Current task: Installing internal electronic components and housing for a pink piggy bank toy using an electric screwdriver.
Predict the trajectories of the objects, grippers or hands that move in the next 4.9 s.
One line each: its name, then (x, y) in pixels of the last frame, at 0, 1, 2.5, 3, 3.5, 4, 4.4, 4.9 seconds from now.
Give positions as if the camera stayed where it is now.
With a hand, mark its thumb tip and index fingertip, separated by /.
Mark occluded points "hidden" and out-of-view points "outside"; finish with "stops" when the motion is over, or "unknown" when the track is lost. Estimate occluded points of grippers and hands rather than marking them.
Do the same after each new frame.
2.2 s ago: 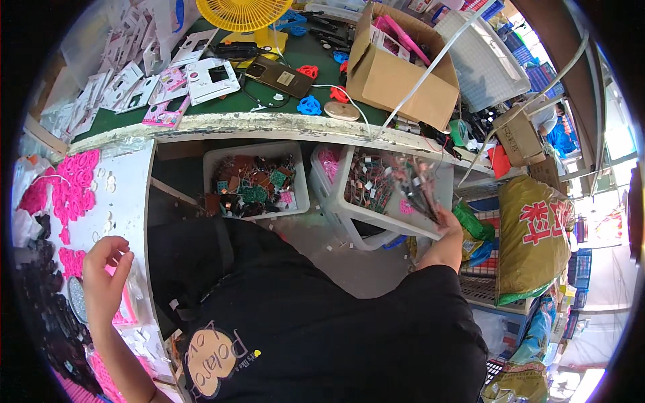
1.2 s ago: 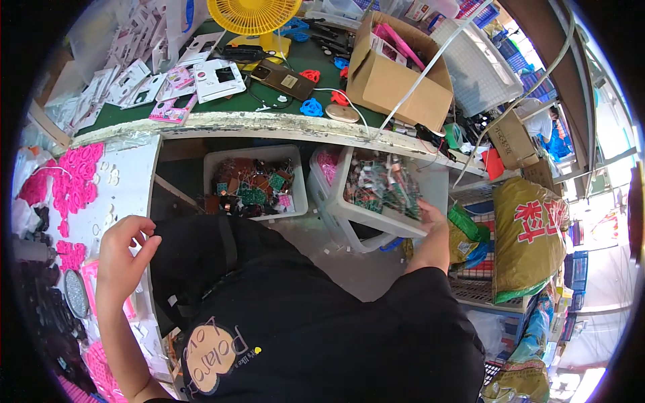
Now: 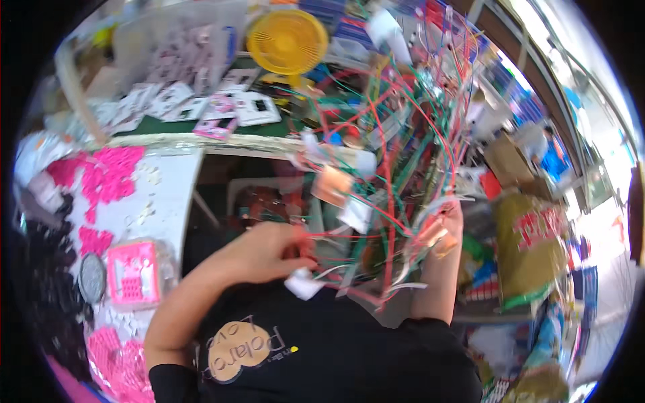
bunch of green circuit boards with wires: (388, 181) (73, 317) (70, 336) (70, 326) (69, 323) (68, 322) (69, 325) (71, 320)
left hand: (307, 267)/(307, 248) (108, 368)/(96, 345) (72, 358)/(72, 356) (77, 358)/(85, 365) (68, 346)/(70, 348) (71, 346)/(69, 350) (69, 353)/(70, 349) (66, 345)/(65, 347)
right hand: (431, 224)/(424, 194) (124, 327)/(109, 324) (64, 305)/(71, 313) (67, 306)/(72, 311) (67, 310)/(71, 312) (64, 309)/(69, 310) (63, 304)/(71, 310) (72, 300)/(67, 286)

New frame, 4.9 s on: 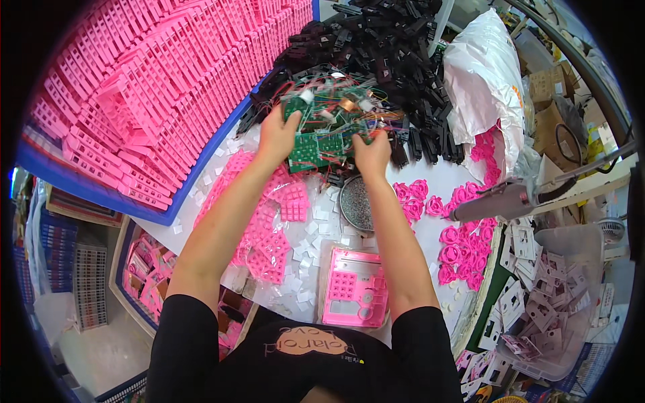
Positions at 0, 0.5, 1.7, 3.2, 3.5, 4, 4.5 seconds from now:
bunch of green circuit boards with wires: (326, 129) (326, 128) (322, 135) (320, 130) (319, 118) (320, 138) (334, 165)
green and brown circuit board with wires: hidden hidden hidden (297, 144) (296, 136) (270, 134) (282, 142)
left hand: (295, 112)/(293, 103) (290, 117)/(293, 108) (291, 123)/(283, 120) (288, 141)/(276, 136) (286, 136)/(281, 128) (256, 143)/(255, 148) (260, 154)/(262, 151)
right hand: (349, 137)/(366, 132) (345, 110)/(348, 78) (324, 111)/(306, 87) (364, 208)/(362, 199) (319, 141)/(329, 126) (346, 144)/(350, 128) (355, 231)/(350, 223)

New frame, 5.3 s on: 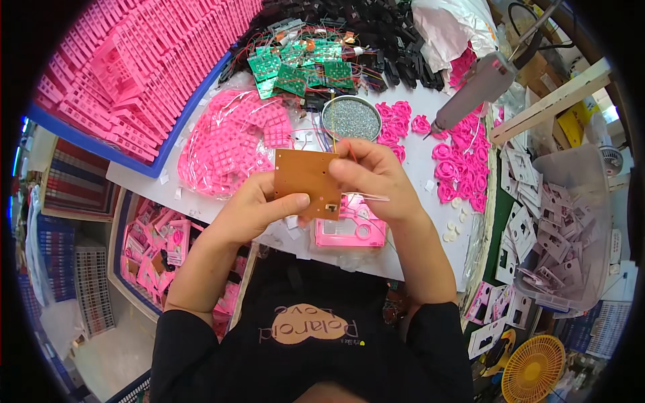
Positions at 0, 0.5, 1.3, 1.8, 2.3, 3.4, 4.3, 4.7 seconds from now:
green and brown circuit board with wires: (307, 184) (302, 185) (355, 280) (345, 238) (343, 206) (338, 201) stops
gray electric screwdriver: (476, 92) (476, 92) (476, 92) (476, 92) (476, 92) (476, 92) (446, 69) (423, 81)
small copper-colored wired component: (246, 164) (296, 223) (338, 243) (333, 241) (327, 239) hidden (323, 228) (323, 228)
left hand: (298, 195)/(310, 180) (294, 194)/(319, 189) (335, 280)/(348, 270) (332, 269)/(344, 247) (305, 276)/(316, 239) (329, 249)/(336, 213) (352, 123)/(349, 118) (357, 114)/(346, 112)
right hand: (338, 161)/(326, 166) (337, 212)/(324, 192) (464, 334)/(459, 256) (348, 245)/(331, 213) (344, 212)/(337, 181) (343, 241)/(341, 206) (439, 65)/(437, 51) (396, 91)/(392, 77)

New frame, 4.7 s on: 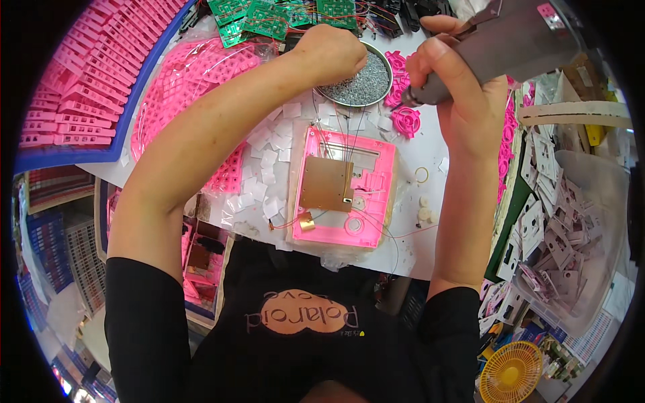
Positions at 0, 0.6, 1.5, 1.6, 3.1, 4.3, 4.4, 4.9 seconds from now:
gray electric screwdriver: (504, 50) (509, 116) (467, 282) (469, 278) (438, 212) (526, 65) stops
small copper-colored wired component: (305, 222) (305, 222) (305, 222) (305, 222) (305, 222) (305, 222) (305, 222) (323, 235)
left hand: (360, 62)/(345, 58) (353, 59)/(342, 52) (347, 252)/(346, 241) (347, 251)/(346, 240) (312, 215)/(306, 211) (310, 205)/(303, 199) (309, 205)/(303, 200) (314, 204)/(312, 199)
right hand: (433, 45)/(425, 22) (439, 105)/(437, 75) (444, 320)/(450, 281) (445, 318)/(452, 279) (374, 207)/(382, 171) (336, 228)/(332, 218) (333, 226)/(334, 219) (336, 239)/(333, 232)

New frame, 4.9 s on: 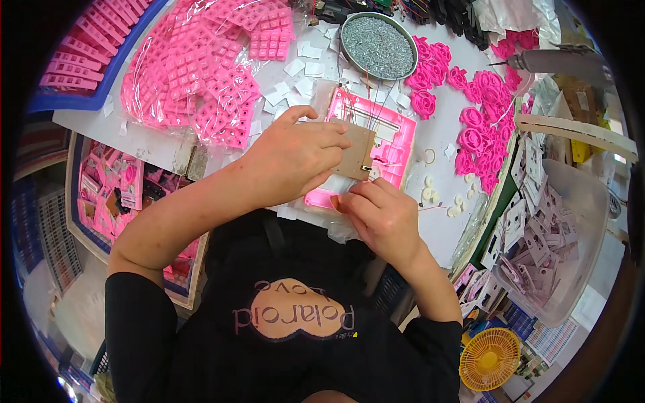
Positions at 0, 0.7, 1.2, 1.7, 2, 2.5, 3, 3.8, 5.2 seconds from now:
gray electric screwdriver: (562, 62) (542, 137) (491, 161) (483, 169) (510, 195) (509, 184) (475, 197) (495, 214) (543, 87)
small copper-colored wired component: (337, 203) (323, 189) (323, 189) (323, 189) (323, 189) (323, 189) (323, 189) hidden (338, 167)
left hand: (325, 170)/(325, 164) (327, 169)/(330, 162) (328, 172)/(328, 165) (330, 174)/(330, 167) (342, 172)/(345, 160) (376, 107)/(375, 98) (367, 50)/(368, 52) (328, 180)/(331, 173) (324, 174)/(337, 160)
right hand: (345, 210)/(345, 202) (511, 124)/(509, 21) (407, 127)/(423, 111) (386, 127)/(414, 121) (453, 183)/(466, 137) (458, 173)/(468, 136) (381, 173)/(405, 154) (420, 208)/(437, 162) (345, 167)/(338, 148)

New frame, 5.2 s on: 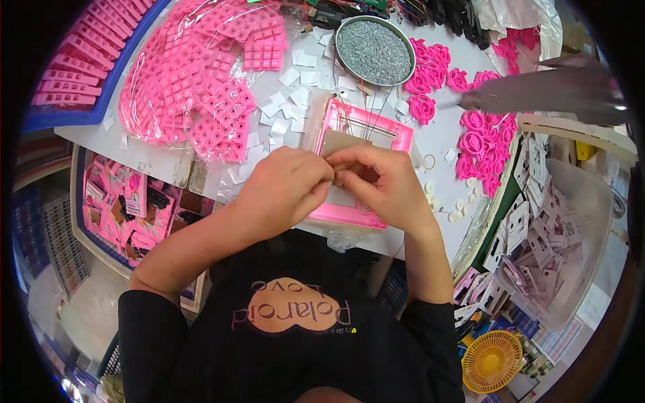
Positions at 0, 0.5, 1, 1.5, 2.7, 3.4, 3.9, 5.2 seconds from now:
small copper-colored wired component: (335, 178) (334, 179) (334, 178) (331, 175) (333, 182) (334, 181) (336, 187) (328, 193)
left hand: (322, 185)/(334, 172) (321, 185)/(324, 177) (322, 188)/(324, 176) (323, 182)/(327, 171) (319, 191)/(319, 184) (319, 194)/(319, 187) (324, 191)/(326, 186) (327, 184)/(329, 171)
right hand: (342, 177)/(335, 159) (344, 176)/(340, 168) (341, 175)/(337, 168) (343, 177)/(339, 168) (345, 181)/(343, 173) (344, 181)/(344, 170) (340, 195)/(342, 180) (335, 207)/(339, 197)

